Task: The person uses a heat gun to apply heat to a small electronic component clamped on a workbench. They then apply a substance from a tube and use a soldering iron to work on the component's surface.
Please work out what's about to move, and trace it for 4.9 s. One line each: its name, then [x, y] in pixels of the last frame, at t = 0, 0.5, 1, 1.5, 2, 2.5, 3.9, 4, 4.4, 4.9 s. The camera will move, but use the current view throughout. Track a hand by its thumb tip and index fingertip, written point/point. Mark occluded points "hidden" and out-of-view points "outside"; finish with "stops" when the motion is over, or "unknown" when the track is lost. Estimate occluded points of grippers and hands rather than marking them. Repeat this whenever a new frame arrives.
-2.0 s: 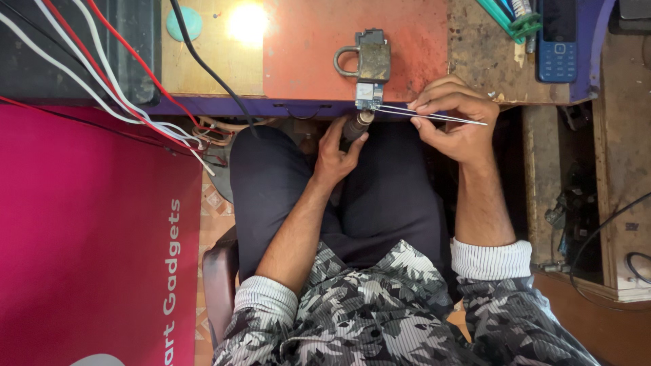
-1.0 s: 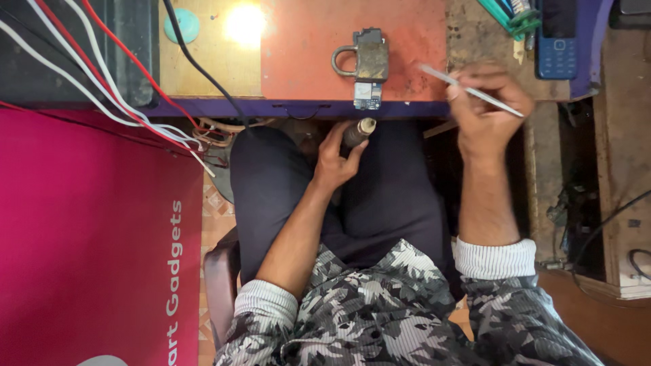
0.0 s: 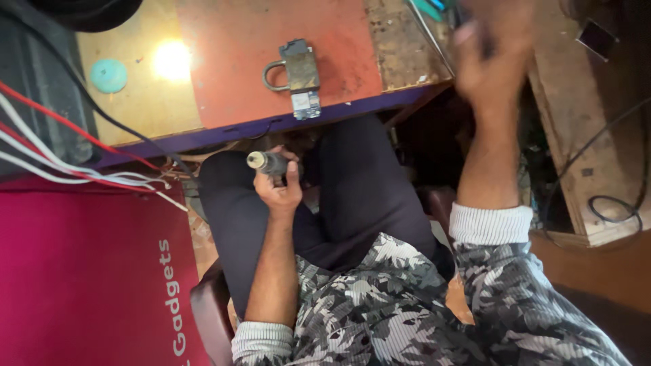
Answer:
black heat gun with metal nozzle: [269, 163] [268, 162] [268, 162] [258, 159] [278, 155] [274, 148] [276, 141] stops
black corded soldering iron: hidden hidden hidden [450, 146] [440, 139] [422, 148] [398, 134] stops
left hand: [293, 161]/[280, 148] [292, 161]/[277, 148] [291, 161]/[278, 148] [288, 160]/[273, 149] [298, 160]/[283, 154] [311, 148]/[294, 139] [296, 141]/[283, 130] stops

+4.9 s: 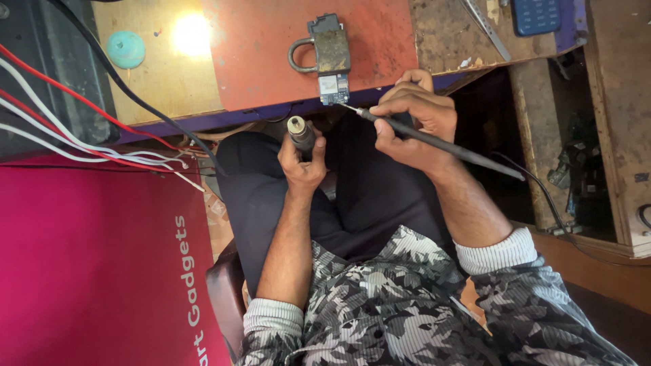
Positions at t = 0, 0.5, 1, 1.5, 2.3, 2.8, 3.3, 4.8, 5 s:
black corded soldering iron: [431, 139] [431, 140] [432, 139] [432, 139] outside outside outside [437, 137] [437, 139]
right hand: [376, 121]/[378, 112] [376, 120]/[378, 111] [378, 119]/[379, 110] [378, 119]/[377, 110] outside outside outside [379, 115]/[381, 107] [379, 116]/[381, 108]

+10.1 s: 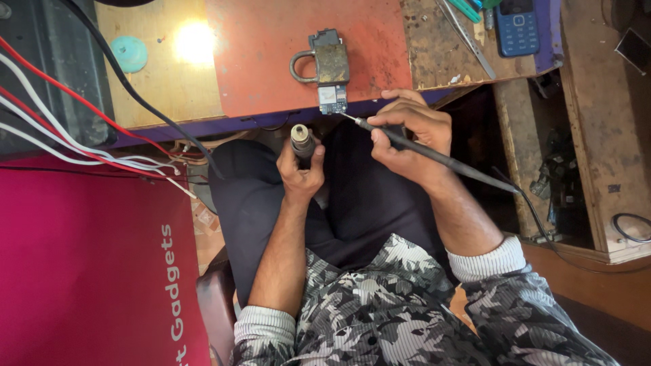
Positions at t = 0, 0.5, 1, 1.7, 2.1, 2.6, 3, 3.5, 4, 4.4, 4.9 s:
black corded soldering iron: [428, 153] [427, 153] [427, 153] [432, 151] [428, 153] [427, 153] [427, 154] [448, 148] [581, 114] [644, 122] [640, 118]
right hand: [374, 129]/[375, 121] [373, 129]/[373, 120] [373, 128]/[374, 119] [379, 127]/[381, 118] [375, 128]/[376, 120] [373, 128]/[373, 120] [375, 128]/[375, 120] [401, 116]/[402, 111] [557, 69]/[560, 69] [609, 78]/[624, 90] [597, 78]/[588, 93]

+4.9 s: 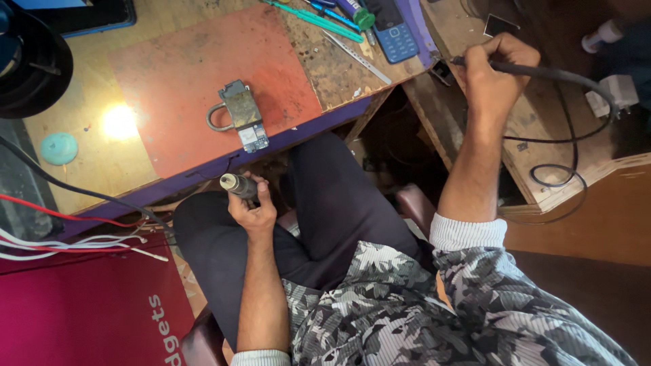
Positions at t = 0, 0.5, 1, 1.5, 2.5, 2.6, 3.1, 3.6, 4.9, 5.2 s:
black corded soldering iron: [524, 70] [521, 69] [519, 65] [518, 65] [340, 160] [339, 159] [338, 160] [337, 163] stops
right hand: [477, 46]/[475, 61] [478, 47]/[482, 51] [480, 47]/[495, 45] [477, 43]/[481, 52] [292, 152]/[287, 144] [291, 151]/[288, 144] [288, 153]/[286, 145] [286, 154]/[283, 147] stops

